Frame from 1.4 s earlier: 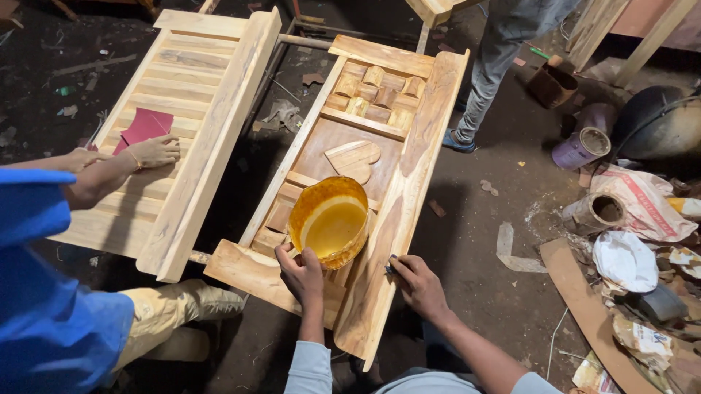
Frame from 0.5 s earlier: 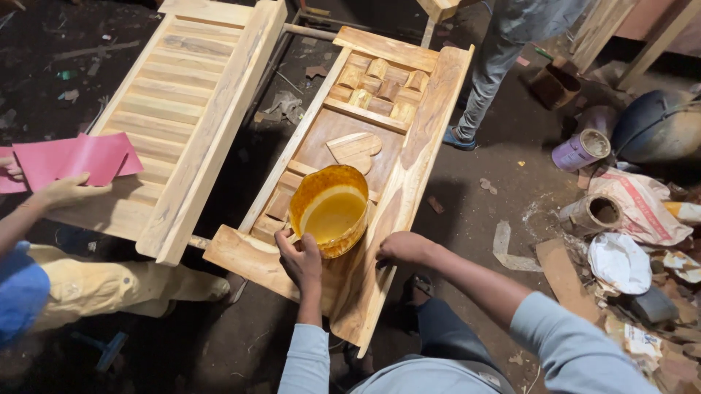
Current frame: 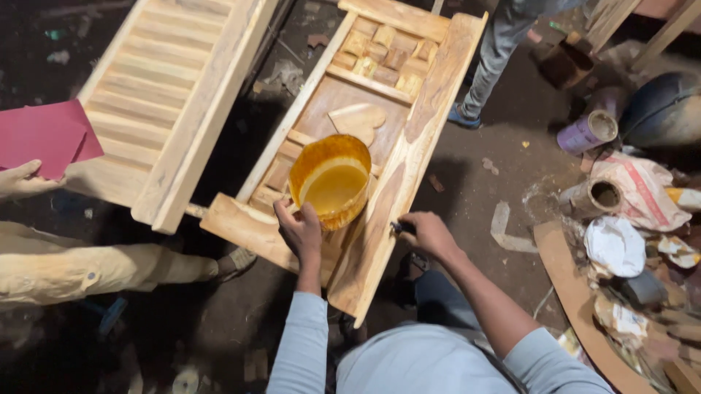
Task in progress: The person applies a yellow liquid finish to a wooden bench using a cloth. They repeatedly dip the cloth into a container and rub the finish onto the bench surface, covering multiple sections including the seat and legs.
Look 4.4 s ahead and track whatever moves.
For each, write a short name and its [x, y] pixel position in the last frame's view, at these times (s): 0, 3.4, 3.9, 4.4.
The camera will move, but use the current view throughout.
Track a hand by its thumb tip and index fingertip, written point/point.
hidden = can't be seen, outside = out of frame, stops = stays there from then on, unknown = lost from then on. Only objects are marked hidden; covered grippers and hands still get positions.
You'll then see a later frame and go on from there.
small dark cloth: [401, 228] [352, 308] [374, 257] [372, 229]
right hand: [401, 233]/[398, 217] [362, 303]/[354, 301] [373, 254]/[369, 247] [377, 237]/[364, 221]

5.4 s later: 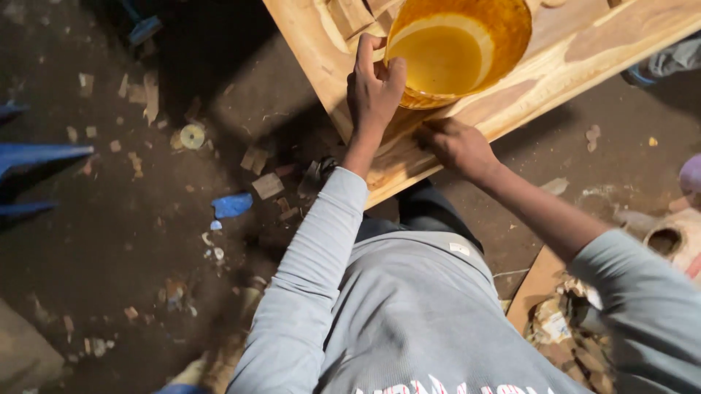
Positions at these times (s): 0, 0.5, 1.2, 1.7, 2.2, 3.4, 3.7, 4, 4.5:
yellow-stained plastic container: [457, 46] [443, 48] [450, 46] [459, 40] [454, 41] [414, 27] [415, 25] [410, 25] [407, 22]
small dark cloth: [423, 136] [503, 33] [429, 52] [436, 40] [444, 24] [402, 174] [395, 201] [454, 170] [388, 200]
left hand: [399, 58]/[382, 47] [404, 58]/[385, 42] [404, 62]/[384, 47] [410, 56]/[388, 43] [401, 57]/[387, 40] [369, 9]/[359, 1] [367, 8]/[357, 3] [365, 4]/outside outside
right hand: [438, 151]/[421, 132] [482, 56]/[491, 30] [435, 50]/[436, 49] [429, 49]/[426, 50] [444, 46]/[446, 13] unknown

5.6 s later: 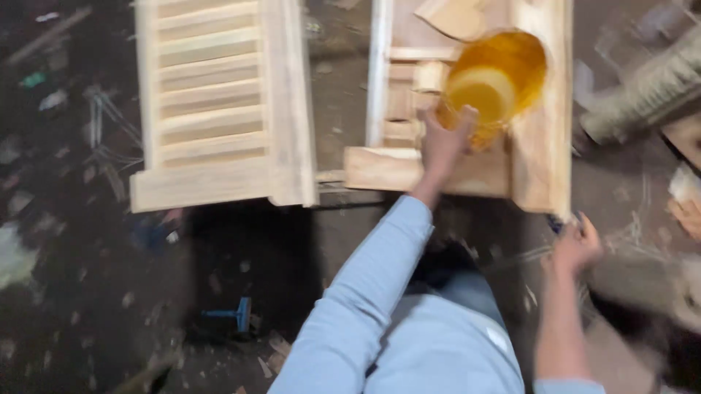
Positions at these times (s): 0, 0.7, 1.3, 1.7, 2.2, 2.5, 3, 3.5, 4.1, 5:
yellow-stained plastic container: [492, 85] [484, 86] [472, 93] [479, 91] [489, 96] [443, 103] [264, 228] [158, 291] [107, 195] [108, 142]
small dark cloth: [559, 223] [518, 220] hidden hidden hidden [479, 231] [479, 242] [278, 219] [59, 186] [137, 165]
left hand: [473, 109]/[430, 107] [466, 106]/[439, 104] [457, 110]/[435, 100] [451, 109]/[434, 100] [451, 110]/[422, 97] [412, 126]/[387, 118] [250, 279]/[242, 270] [148, 342]/[138, 337] [78, 237]/[74, 227] [73, 155]/[78, 133]
right hand: [572, 218]/[579, 209] [525, 213]/[528, 215] [480, 205]/[487, 208] [487, 206]/[485, 206] [393, 202]/[385, 205] [482, 209]/[471, 208] [471, 220]/[466, 225] [277, 208]/[279, 203] [76, 195]/[45, 182] [132, 179]/[134, 173]

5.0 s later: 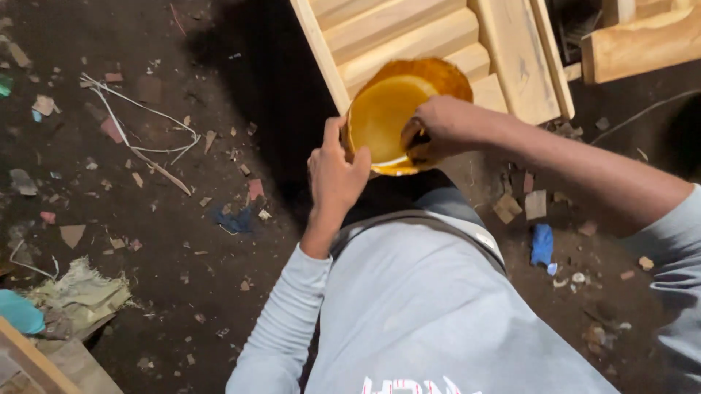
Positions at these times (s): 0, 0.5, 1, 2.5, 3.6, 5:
yellow-stained plastic container: [405, 116] [391, 114] [396, 115] [390, 112] [389, 113] [385, 122]
small dark cloth: [414, 137] [399, 151] [392, 148] [377, 106] [398, 86] hidden
left hand: [361, 147]/[346, 118] [348, 136]/[340, 107] [345, 140]/[335, 110] [351, 139]/[333, 114] [346, 136]/[339, 112] [341, 140]/[334, 114]
right hand: [419, 155]/[407, 148] [410, 158]/[385, 162] [403, 162]/[383, 160] [388, 114]/[378, 110] [411, 96]/[406, 73] unknown

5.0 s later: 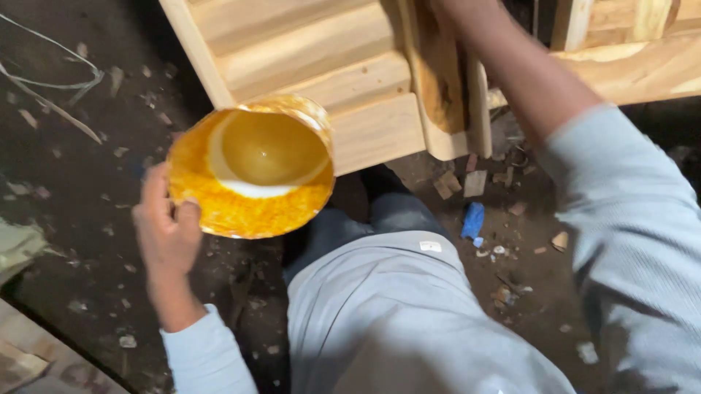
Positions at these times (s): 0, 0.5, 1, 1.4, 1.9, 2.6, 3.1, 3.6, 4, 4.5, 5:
yellow-stained plastic container: [252, 166] [247, 164] [253, 166] [254, 163] [253, 163] [258, 163] [173, 166] outside outside outside outside
small dark cloth: hidden [446, 97] [438, 124] [432, 142] [436, 157] [444, 116] [437, 106] [433, 104] [434, 98] outside outside
left hand: [184, 198]/[176, 160] [180, 200]/[170, 162] [187, 200]/[179, 166] [188, 200]/[178, 169] [185, 198]/[177, 169] [203, 193]/[205, 174] [106, 203]/[112, 181] outside outside outside outside

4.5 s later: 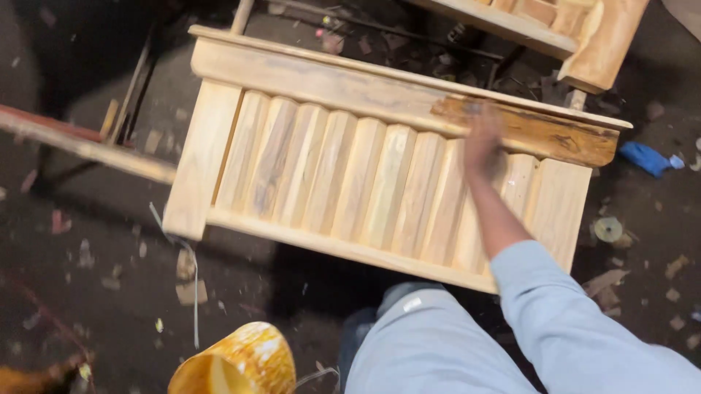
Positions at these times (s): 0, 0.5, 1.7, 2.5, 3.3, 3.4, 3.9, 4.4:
yellow-stained plastic container: [235, 363] [174, 252] [249, 193] [243, 181] [234, 171] stops
small dark cloth: [474, 109] [474, 104] [420, 102] [325, 145] [239, 205] [245, 204] [243, 200] [247, 185]
left hand: [239, 375]/[223, 368] [170, 277]/[165, 267] [216, 212]/[216, 206] [207, 194]/[211, 191] [200, 183]/[201, 184] stops
right hand: [478, 118]/[485, 101] [466, 116]/[474, 105] [418, 108]/[423, 90] [328, 141]/[330, 125] [240, 211]/[239, 212] [248, 212]/[241, 214] [250, 211]/[242, 214] [249, 178]/[252, 177]

